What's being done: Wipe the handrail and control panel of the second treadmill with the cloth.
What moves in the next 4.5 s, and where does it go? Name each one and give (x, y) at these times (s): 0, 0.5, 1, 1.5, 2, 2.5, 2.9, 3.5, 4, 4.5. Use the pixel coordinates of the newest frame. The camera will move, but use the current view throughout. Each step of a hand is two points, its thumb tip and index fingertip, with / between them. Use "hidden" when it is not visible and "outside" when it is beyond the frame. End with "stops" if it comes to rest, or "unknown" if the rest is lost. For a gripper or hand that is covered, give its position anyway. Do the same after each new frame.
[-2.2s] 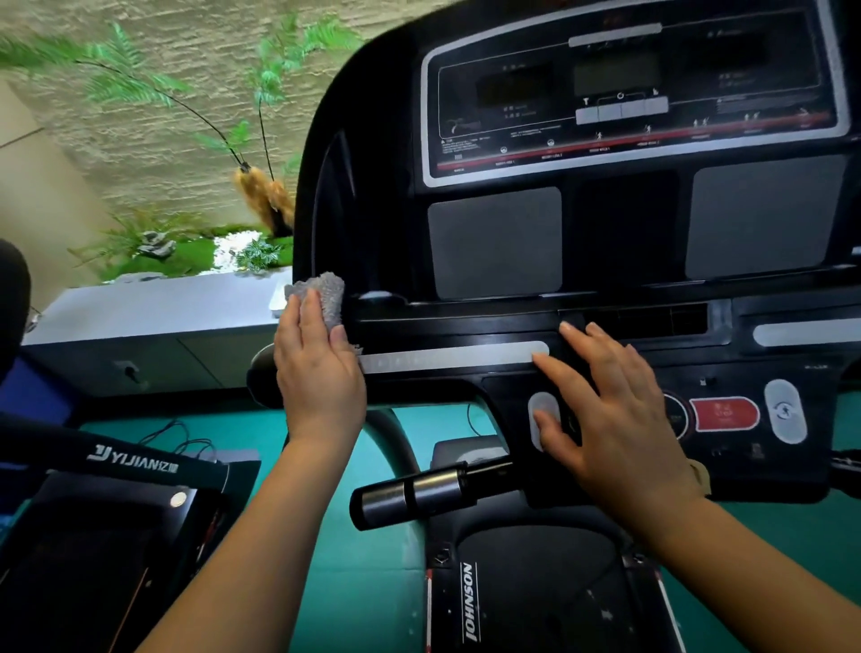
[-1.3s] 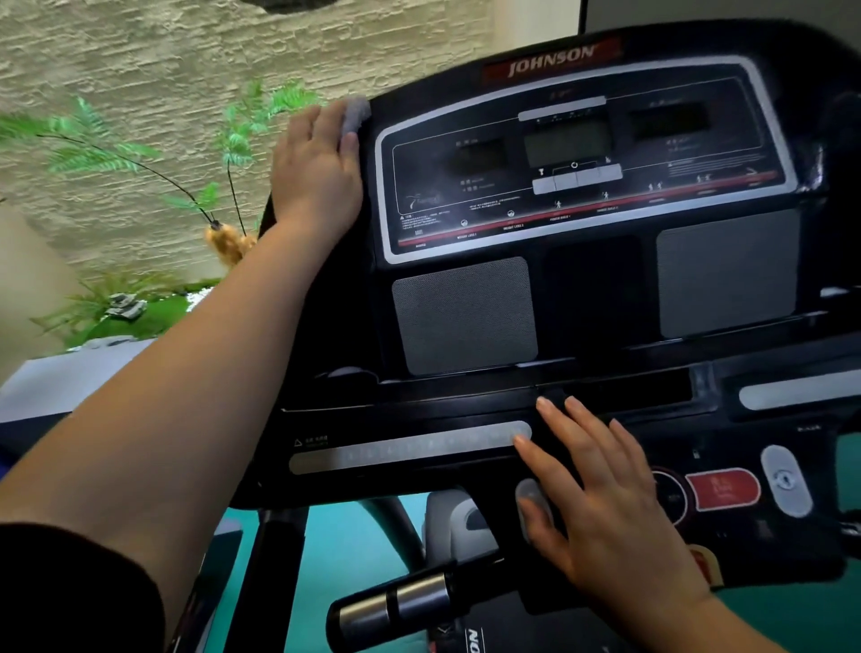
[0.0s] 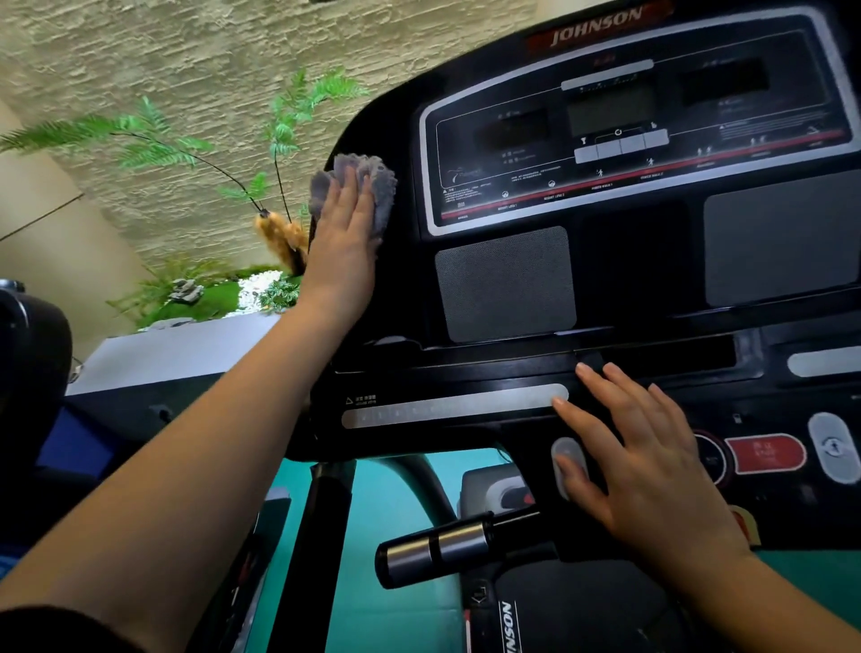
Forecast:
gray cleaning cloth: (355, 189) (383, 321) (408, 333) (411, 335) (531, 328) (739, 305) (661, 316) (397, 336) (436, 338) (739, 310)
left hand: (365, 243)/(363, 182) (384, 337)/(386, 324) (396, 336)/(403, 340) (398, 326)/(409, 339) (518, 321)/(520, 322) (721, 292)/(719, 285) (650, 326)/(665, 309) (385, 334)/(386, 324) (422, 338)/(425, 333) (721, 308)/(724, 297)
right hand: (566, 455)/(562, 401) (567, 457)/(563, 401) (569, 456)/(563, 402) (569, 455)/(564, 401) (583, 470)/(570, 413) (601, 485)/(591, 442) stops

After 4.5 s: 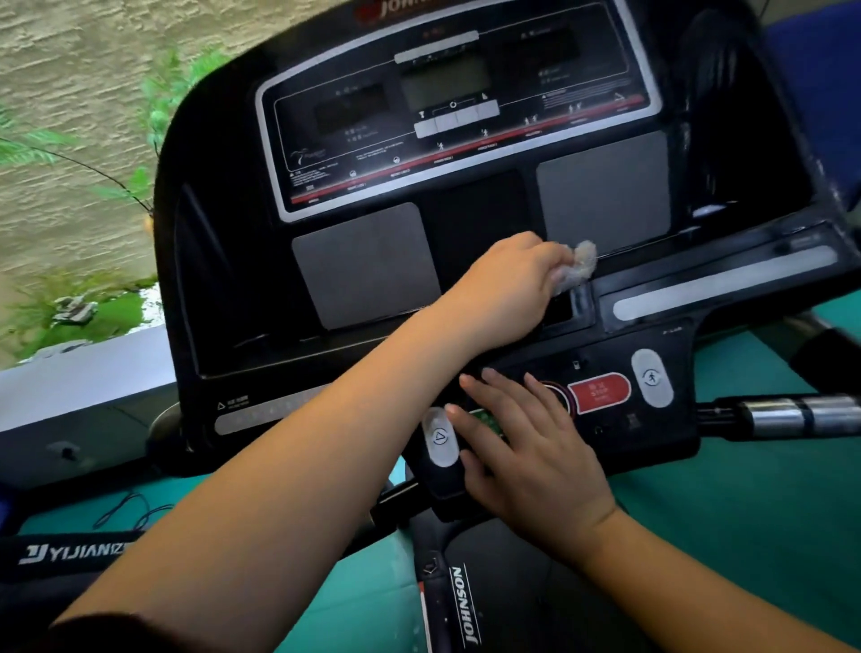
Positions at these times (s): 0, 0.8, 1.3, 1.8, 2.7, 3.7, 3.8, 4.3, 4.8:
gray cleaning cloth: (574, 267) (464, 285) (501, 302) (443, 392) (529, 405) (804, 226) (786, 230) (840, 221) outside
left hand: (557, 267)/(565, 256) (312, 356)/(306, 332) (308, 359)/(303, 336) (309, 359)/(306, 337) (390, 357)/(382, 317) (529, 328)/(509, 288) stops
right hand: (470, 441)/(457, 407) (428, 321)/(434, 287) (500, 360)/(479, 309) (458, 447)/(424, 402) (565, 464)/(529, 421) (797, 263)/(784, 214) (758, 267)/(742, 222) (819, 261)/(814, 215) outside

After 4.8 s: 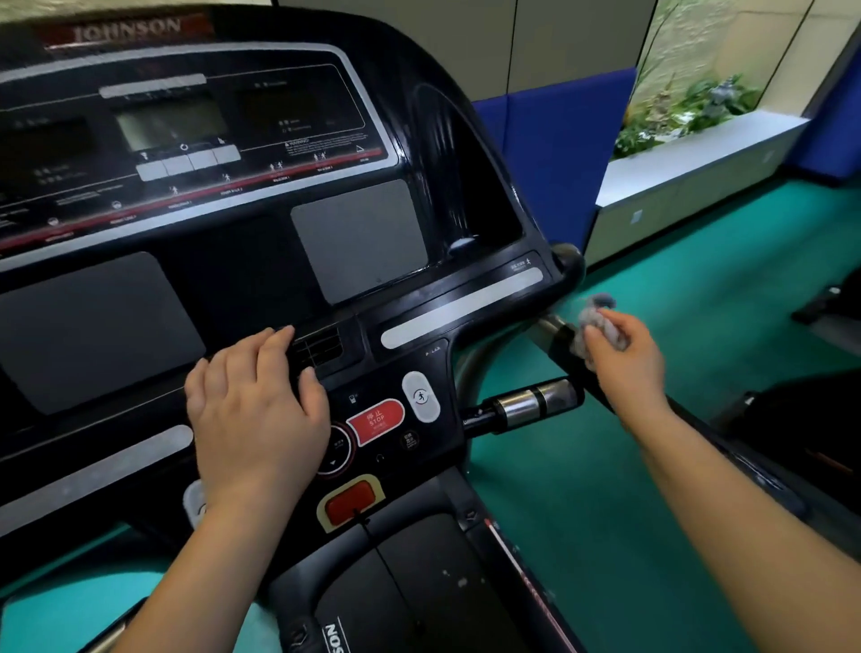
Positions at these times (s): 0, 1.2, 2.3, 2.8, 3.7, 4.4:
gray cleaning cloth: (596, 327) (476, 419) (471, 425) (471, 430) (526, 407) (558, 463)
right hand: (585, 327)/(592, 314) (483, 471)/(471, 399) (484, 464)/(463, 401) (488, 424)/(478, 410) (538, 439)/(520, 397) (561, 471)/(557, 441)

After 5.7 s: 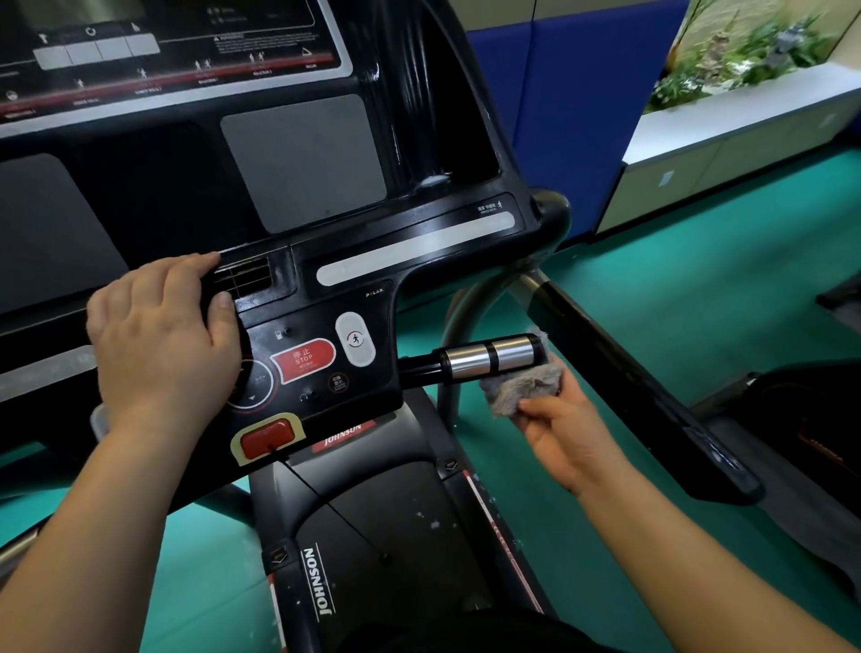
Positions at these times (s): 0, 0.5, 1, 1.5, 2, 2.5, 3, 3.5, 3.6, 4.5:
gray cleaning cloth: (523, 385) (537, 368) (541, 195) (478, 128) outside outside (345, 51) (394, 146) (420, 78) (423, 156)
left hand: (217, 294)/(205, 256) (218, 294)/(207, 257) (285, 263)/(279, 240) stops
right hand: (516, 410)/(523, 355) (540, 404)/(529, 334) (537, 211)/(568, 142) (478, 112)/(493, 74) outside outside (370, 69)/(329, 17) (411, 162)/(389, 115) (426, 87)/(423, 47) (440, 167)/(419, 162)

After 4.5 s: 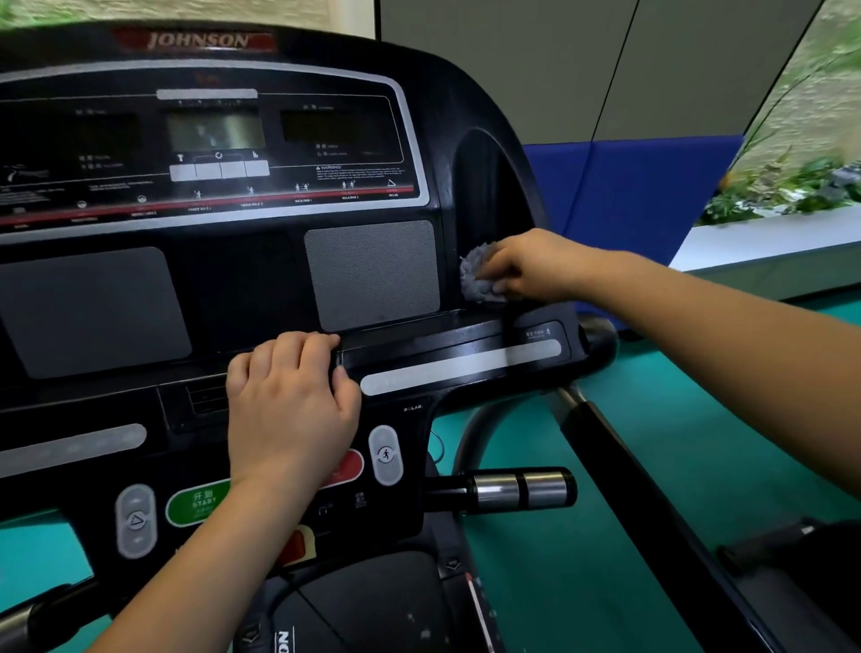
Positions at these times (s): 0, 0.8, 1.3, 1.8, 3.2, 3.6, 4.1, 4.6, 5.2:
gray cleaning cloth: (479, 273) (483, 282) (480, 281) (459, 296) (461, 275) (452, 138) (474, 282) (754, 505) (751, 642)
left hand: (335, 371)/(329, 345) (335, 369)/(328, 345) (336, 368)/(329, 345) (335, 367)/(328, 345) (336, 368)/(328, 346) (336, 366)/(328, 346) (345, 373)/(341, 345) (552, 499)/(543, 458) (551, 503)/(538, 464)
right hand: (494, 286)/(474, 276) (504, 278)/(477, 285) (492, 279)/(494, 281) (494, 300)/(457, 305) (469, 270)/(464, 266) (474, 141)/(448, 138) (484, 268)/(453, 249) (764, 503)/(743, 454) outside/(755, 598)

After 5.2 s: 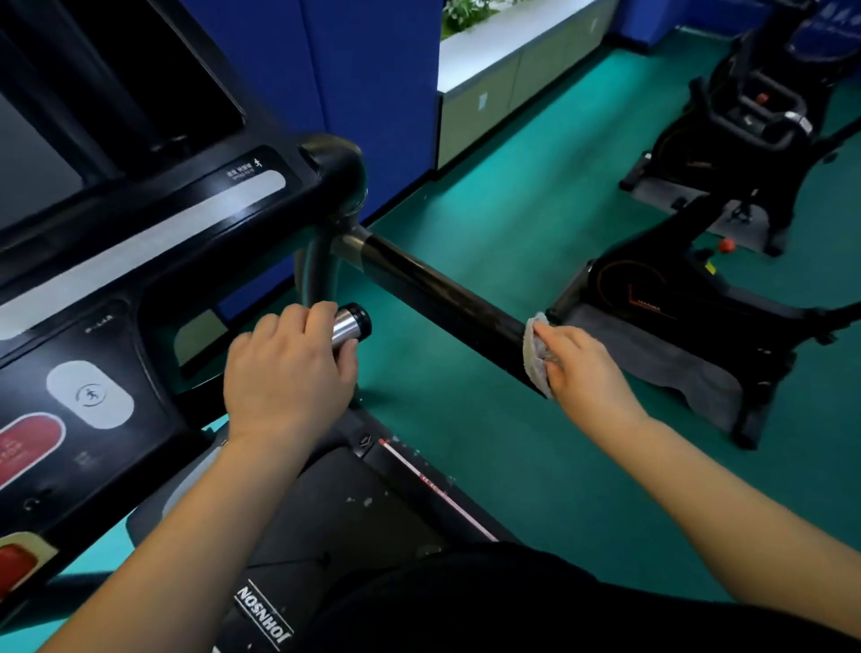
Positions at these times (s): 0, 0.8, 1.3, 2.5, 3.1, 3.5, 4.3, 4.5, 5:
gray cleaning cloth: (538, 354) (371, 251) (399, 268) (466, 430) (480, 396) (543, 380) (368, 281) (391, 302) (510, 391)
left hand: (346, 340)/(322, 313) (344, 341)/(323, 312) (344, 344)/(322, 319) (456, 406)/(458, 380) (487, 383)/(464, 371) (555, 382)/(539, 360) (362, 281)/(352, 278) (378, 299)/(379, 292) (498, 389)/(499, 371)
right hand: (548, 359)/(533, 323) (377, 255)/(374, 237) (404, 265)/(388, 239) (465, 431)/(449, 379) (529, 338)/(514, 331) (537, 344)/(516, 333) (538, 344)/(521, 340) (533, 343)/(520, 338) (529, 339)/(530, 334)

